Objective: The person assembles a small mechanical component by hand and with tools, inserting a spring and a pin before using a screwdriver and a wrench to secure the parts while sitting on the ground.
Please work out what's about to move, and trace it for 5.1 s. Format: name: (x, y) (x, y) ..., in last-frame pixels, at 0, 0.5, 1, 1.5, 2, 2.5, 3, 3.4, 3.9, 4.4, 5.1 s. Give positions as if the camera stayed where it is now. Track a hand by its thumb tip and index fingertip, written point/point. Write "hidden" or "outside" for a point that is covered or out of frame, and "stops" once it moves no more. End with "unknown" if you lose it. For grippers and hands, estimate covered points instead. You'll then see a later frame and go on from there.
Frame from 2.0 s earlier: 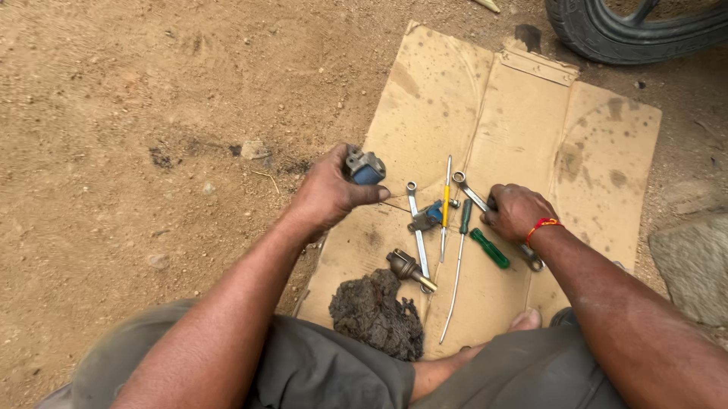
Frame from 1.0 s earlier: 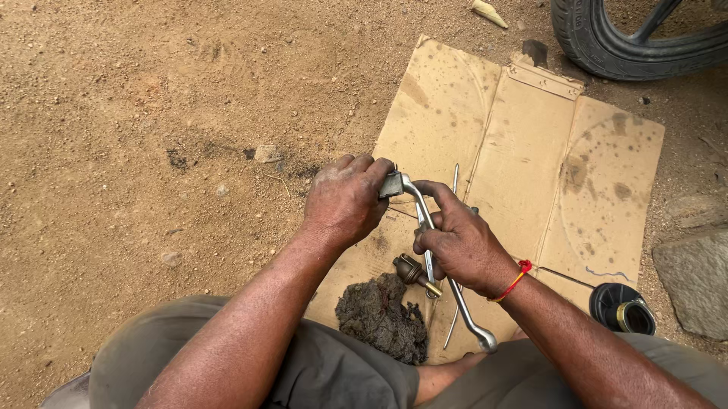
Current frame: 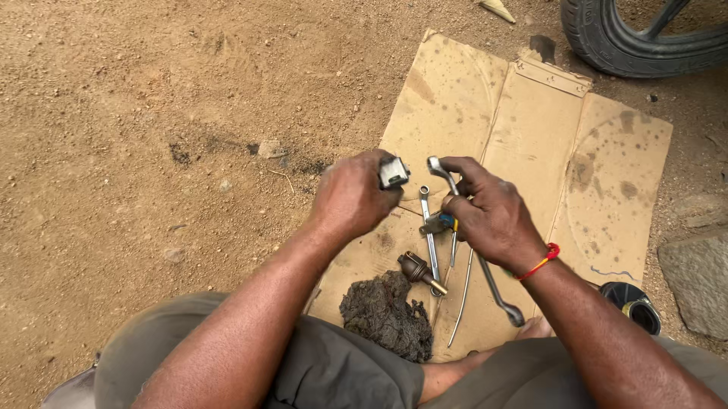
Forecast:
large double-ended ring wrench: (474, 243) (476, 264) (448, 181) (483, 250) (477, 278) (481, 190) (505, 207) (560, 242) stops
valve assembly with blue coil and brass body: (392, 174) (402, 186) (395, 193) (404, 182) (417, 194) (410, 204) (405, 204) stops
small threaded metal nut fitting: hidden hidden (419, 182) (424, 186) (429, 191) stops
left hand: (392, 193)/(389, 170) (388, 182)/(398, 162) (410, 204)/(407, 209) (418, 204)/(404, 184) (414, 203)/(412, 179) (415, 176)/(420, 207) (417, 190)/(412, 209) (417, 197)/(412, 211) (417, 197)/(412, 208) (412, 191)/(408, 206) (409, 172)/(409, 206)
right hand: (451, 201)/(443, 167) (433, 209)/(416, 186) (444, 186)/(426, 163) (446, 198)/(432, 178) (435, 215)/(427, 211) (470, 179)/(445, 161) (495, 195)/(495, 182) (427, 186)/(431, 215) (429, 187)/(431, 201) (429, 194)/(426, 193) (425, 180)/(426, 200)

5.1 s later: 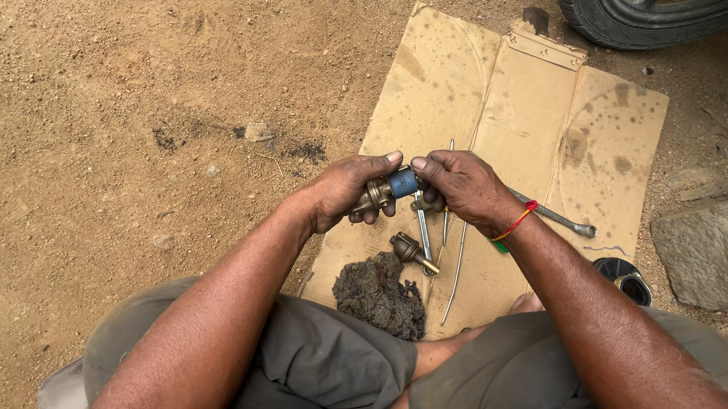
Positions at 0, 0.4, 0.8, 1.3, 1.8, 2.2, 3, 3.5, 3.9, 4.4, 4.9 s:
left hand: (397, 152)/(399, 188) (393, 151)/(400, 181) (393, 151)/(398, 180) (389, 153)/(396, 181) (387, 149)/(395, 176) (385, 151)/(395, 179) (390, 156)/(395, 184) (406, 177)/(399, 193) (401, 179)/(395, 190) (402, 180)/(398, 192) (392, 155)/(395, 185)
right hand: (415, 161)/(416, 182) (413, 162)/(417, 179) (412, 166)/(416, 180) (416, 173)/(416, 175) (422, 166)/(421, 167) (420, 166)/(421, 175) (415, 173)/(419, 182) (420, 181)/(419, 172) (421, 182)/(418, 172) (416, 177)/(413, 177) (420, 177)/(416, 168)

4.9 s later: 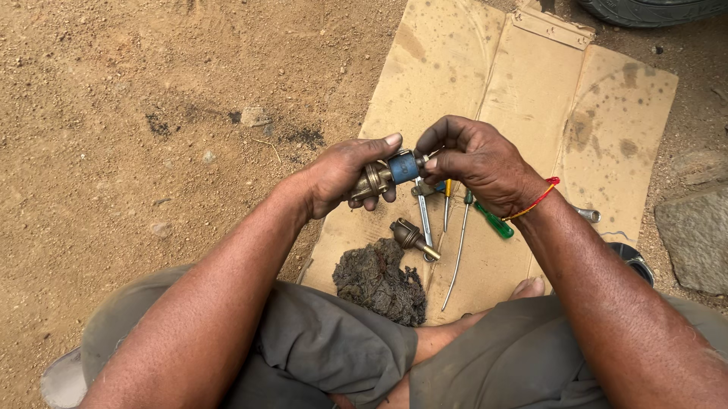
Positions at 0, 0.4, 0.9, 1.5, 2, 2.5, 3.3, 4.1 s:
valve assembly with blue coil and brass body: (394, 172) (388, 171) (389, 173) (370, 163) (379, 206) (382, 208) (371, 205) (352, 197)
small threaded metal nut fitting: (423, 161) (418, 160) (428, 157) (440, 140) (434, 142) (420, 162) (431, 162) hidden
brass valve body with tube stem: (411, 236) (411, 236) (411, 236) (411, 236) (411, 236) (411, 236) (411, 236) (404, 204)
left hand: (396, 137)/(399, 168) (387, 121)/(399, 162) (390, 125)/(399, 168) (381, 135)/(380, 155) (389, 209)/(386, 202) (373, 209)/(391, 198) (363, 201)/(384, 194) (370, 147)/(375, 182)
right hand: (425, 159)/(420, 150) (423, 156)/(418, 153) (436, 156)/(430, 141) (439, 148)/(436, 136) (432, 154)/(433, 141) (420, 170)/(418, 160) (428, 164)/(423, 174) (417, 209)/(421, 228)

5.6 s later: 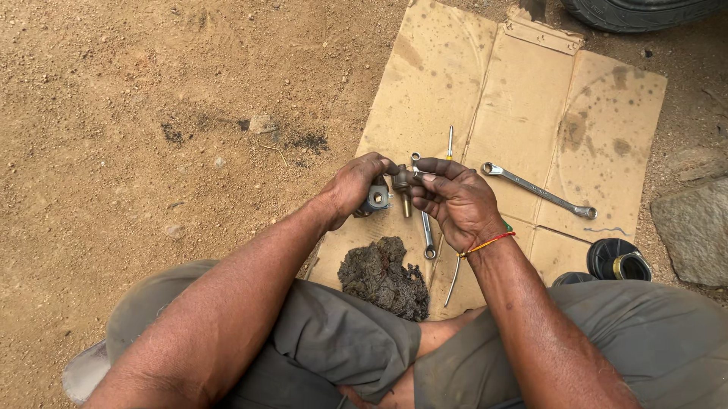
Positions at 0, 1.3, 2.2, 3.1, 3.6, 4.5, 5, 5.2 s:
valve assembly with blue coil and brass body: (374, 199) (367, 209) (370, 198) (360, 209) stops
small threaded metal nut fitting: (419, 176) hidden hidden hidden hidden hidden (384, 179) (384, 181)
brass valve body with tube stem: (404, 185) (383, 190) (387, 190) (372, 194) (376, 194) (373, 195) stops
blue solenoid coil with metal bracket: (438, 184) (438, 184) (438, 184) (438, 167) stops
left hand: (380, 164)/(393, 175) (368, 175)/(384, 179) (361, 176)/(373, 179) (364, 168)/(365, 171) (372, 168)/(372, 175) (363, 170)/(366, 178) (372, 172)/(371, 174) (375, 179)/(372, 181)
right hand: (429, 176)/(422, 167) (384, 197)/(385, 197) (377, 217)/(380, 192) (396, 172)/(398, 172) (378, 177)/(385, 171) (393, 186)/(388, 163) (395, 182)/(395, 166) (393, 183)/(394, 165)

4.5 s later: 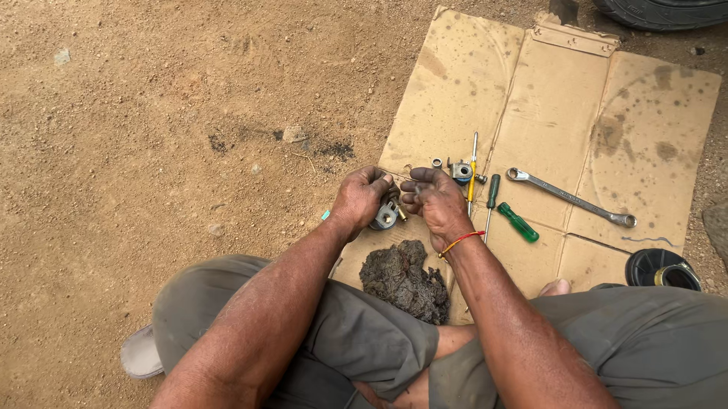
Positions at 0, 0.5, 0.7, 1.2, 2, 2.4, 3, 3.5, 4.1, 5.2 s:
small threaded metal nut fitting: hidden (406, 187) (407, 189) (405, 186) (405, 185) (404, 186) (419, 187) (405, 211) (396, 211) (411, 224)
left hand: (384, 179)/(389, 186) (392, 180)/(393, 182) (396, 187)/(394, 189) (396, 185)/(394, 188) (390, 175)/(396, 185) (393, 175)/(398, 182) (377, 166)/(388, 177) (387, 169)/(392, 175) (391, 169)/(394, 177) (384, 238)/(407, 200)
right hand: (413, 193)/(410, 172) (417, 189)/(418, 174) (415, 190)/(417, 174) (414, 188)/(417, 171) (414, 185)/(420, 171) (413, 186)/(417, 173) (432, 191)/(427, 180) (417, 210)/(413, 202) (402, 209)/(399, 201) (415, 222)/(412, 219)

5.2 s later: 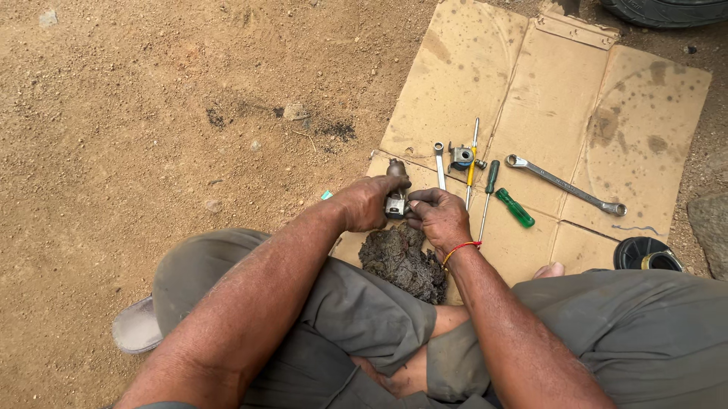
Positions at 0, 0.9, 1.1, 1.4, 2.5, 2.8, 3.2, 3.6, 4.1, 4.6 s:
valve assembly with blue coil and brass body: (395, 202) (406, 186) (417, 179) (437, 157) (424, 144) (425, 144) (424, 145) (424, 152) (421, 149) (428, 152)
small threaded metal nut fitting: (409, 204) (423, 188) (434, 179) (457, 152) (447, 140) (447, 141) (445, 143) (446, 146) (448, 149) (450, 153)
left hand: (384, 216)/(408, 180) (398, 203)/(404, 180) (406, 194)/(409, 180) (429, 151)/(432, 151) (419, 136)/(422, 142) (420, 138)/(421, 141) (417, 140)/(419, 138) (419, 148)/(424, 148) (418, 144)/(421, 145) (423, 144)/(426, 143)
right hand: (414, 203)/(411, 200) (428, 185)/(423, 177) (438, 174)/(434, 167) (464, 151)/(460, 147) (453, 146)/(451, 133) (451, 143)/(456, 144) (447, 138)/(460, 149) (438, 154)/(456, 163) (439, 141)/(452, 179) (445, 158)/(454, 157)

